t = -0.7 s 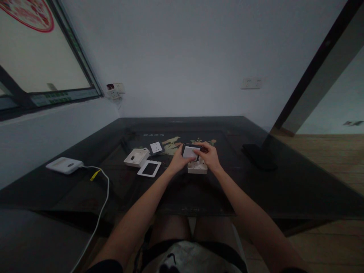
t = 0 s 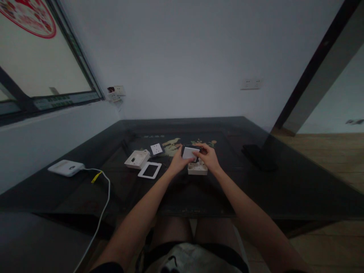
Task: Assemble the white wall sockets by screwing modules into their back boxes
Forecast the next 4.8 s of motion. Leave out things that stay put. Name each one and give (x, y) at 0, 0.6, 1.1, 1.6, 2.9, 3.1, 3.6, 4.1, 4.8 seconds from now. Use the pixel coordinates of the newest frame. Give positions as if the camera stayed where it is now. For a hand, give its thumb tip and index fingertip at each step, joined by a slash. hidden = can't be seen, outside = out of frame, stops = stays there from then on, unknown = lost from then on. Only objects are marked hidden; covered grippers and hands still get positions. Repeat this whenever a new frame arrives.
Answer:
white switch module with dark backing: (191, 153) (158, 154) (154, 166) (151, 166) (146, 161) (155, 170) (159, 172) stops
white back box: (197, 168) (197, 166) (196, 166) (176, 150) (172, 154) stops
left hand: (194, 159)/(189, 149) (158, 155)/(157, 147) (154, 176)/(162, 168) (157, 178)/(163, 169) (151, 163)/(150, 159) (157, 172)/(159, 168) (162, 182)/(166, 175) (159, 177)/(162, 165) (160, 177)/(162, 165)
right hand: (193, 152)/(194, 147) (191, 159)/(190, 155) (199, 176)/(193, 158) (179, 159)/(176, 144) (175, 164)/(170, 150) (175, 164)/(170, 150) (171, 163)/(170, 150) (172, 158)/(171, 151) (182, 168)/(182, 164)

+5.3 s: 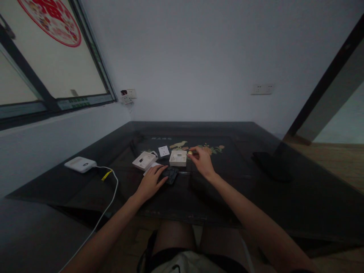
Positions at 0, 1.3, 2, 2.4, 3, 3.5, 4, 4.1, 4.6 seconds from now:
yellow and black screwdriver: (192, 153) (161, 161) stops
left hand: (166, 177)/(168, 167) (181, 167)/(184, 166) (207, 162)/(209, 165) (208, 164)/(210, 165) stops
right hand: (186, 155)/(186, 152) (190, 155)/(188, 158) (202, 158)/(197, 162) (202, 158)/(198, 164) stops

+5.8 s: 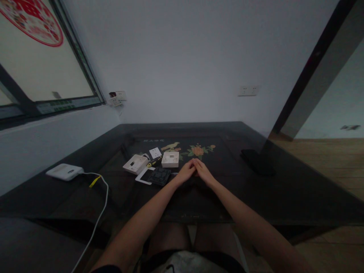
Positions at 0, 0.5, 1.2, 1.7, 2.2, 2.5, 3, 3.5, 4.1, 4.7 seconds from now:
white switch module with dark backing: (161, 177) (161, 177) (161, 177) (161, 177) (154, 178) (156, 178) (174, 178) (192, 178) (206, 179) (209, 179)
white back box: (171, 159) (171, 159) (171, 159) (171, 159) (171, 159) (172, 158) (186, 158) (203, 159) (214, 159) (214, 159)
white back box: (136, 164) (136, 164) (136, 164) (136, 164) (139, 163) (143, 163) (160, 162) (178, 162) (190, 163) (189, 165)
white five-hole socket module: (155, 153) (155, 153) (155, 153) (155, 153) (155, 153) (155, 153) (166, 149) (167, 149) (167, 150) (170, 151)
white square cover frame: (146, 176) (146, 176) (146, 176) (146, 176) (146, 176) (147, 176) (165, 175) (180, 177) (192, 180) (194, 179)
yellow and black screwdriver: (152, 163) (152, 163) (152, 163) (152, 163) (150, 164) (152, 166) (169, 166) (187, 167) (199, 167) (199, 165)
left hand: (198, 164)/(201, 164) (198, 164)/(200, 166) (197, 167)/(201, 167) (154, 154)/(156, 152) (141, 159)/(141, 154) (144, 159)/(144, 154) (159, 159)/(160, 153) (177, 157)/(179, 152) (185, 161)/(188, 152) (180, 151)/(180, 146)
right hand: (192, 160)/(191, 165) (192, 160)/(190, 164) (193, 160)/(188, 164) (186, 164)/(184, 163) (147, 170)/(150, 162) (147, 169)/(150, 164) (166, 169)/(165, 167) (188, 169)/(183, 166) (201, 169)/(198, 165) (203, 163)/(201, 161)

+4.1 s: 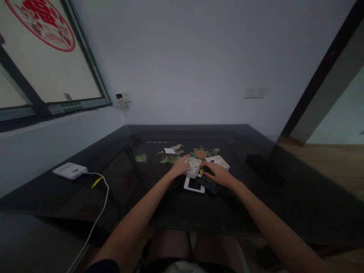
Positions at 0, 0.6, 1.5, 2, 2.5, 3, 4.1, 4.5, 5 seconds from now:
white switch module with dark backing: (209, 184) (212, 184) (212, 184) (212, 184) (212, 183) (226, 183) (236, 183) stops
white back box: (192, 167) (192, 168) (192, 168) (192, 168) (195, 171) (186, 166) (181, 167) (175, 163) (174, 162)
white five-hole socket module: (169, 152) (173, 153) (179, 158) (178, 158) (175, 160) stops
left hand: (188, 163)/(191, 154) (183, 153)/(183, 148) (184, 164)/(192, 159) (189, 155)/(192, 153) (196, 180)/(193, 161) (185, 175)/(182, 157) (181, 180)/(178, 159) (177, 173)/(170, 155) (176, 172)/(168, 155)
right hand: (204, 173)/(201, 168) (206, 167)/(204, 165) (206, 167)/(204, 167) (208, 169)/(206, 167) (207, 188)/(211, 173) (225, 187)/(230, 175) (199, 174)/(191, 170) (200, 174)/(193, 173) (198, 173)/(194, 171)

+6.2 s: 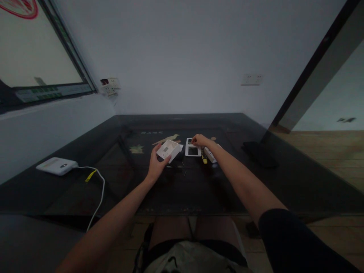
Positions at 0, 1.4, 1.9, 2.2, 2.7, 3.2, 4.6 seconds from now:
white back box: (168, 151) (175, 153) (185, 161) (189, 166) (201, 178) (197, 173) (198, 178)
left hand: (170, 156)/(161, 145) (176, 164)/(167, 146) (185, 175)/(178, 153) (189, 183)/(183, 156) (199, 192)/(196, 161) (179, 156)/(175, 146) (177, 155)/(171, 142)
right hand: (194, 144)/(191, 144) (181, 142)/(183, 142) (188, 159)/(186, 157) (202, 165)/(197, 151) (208, 187)/(204, 165) (202, 184)/(198, 163) (210, 192)/(199, 164)

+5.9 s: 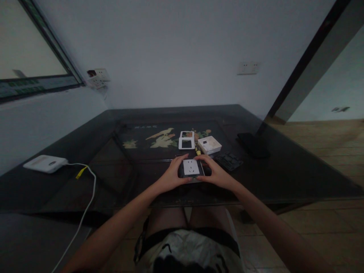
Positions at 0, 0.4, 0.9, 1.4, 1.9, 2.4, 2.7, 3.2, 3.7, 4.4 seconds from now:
small metal screw: (167, 160) (167, 160) (167, 160) (167, 160) (167, 160) (170, 160) (171, 160) (174, 160) (185, 149) (182, 166)
left hand: (191, 179)/(190, 155) (191, 178)/(190, 156) (191, 178)/(191, 156) (191, 178)/(191, 156) (175, 149)/(176, 149) (177, 167)/(174, 166) (173, 166)/(173, 165) (175, 158)/(174, 158) (184, 151)/(182, 150) (184, 162)/(186, 157)
right hand: (197, 178)/(194, 160) (197, 177)/(195, 160) (198, 177)/(196, 159) (197, 177)/(195, 161) (198, 144)/(195, 142) (194, 153)/(195, 149) (194, 156)/(193, 149) (196, 156)/(194, 153) (186, 146)/(186, 146) (200, 155)/(200, 152)

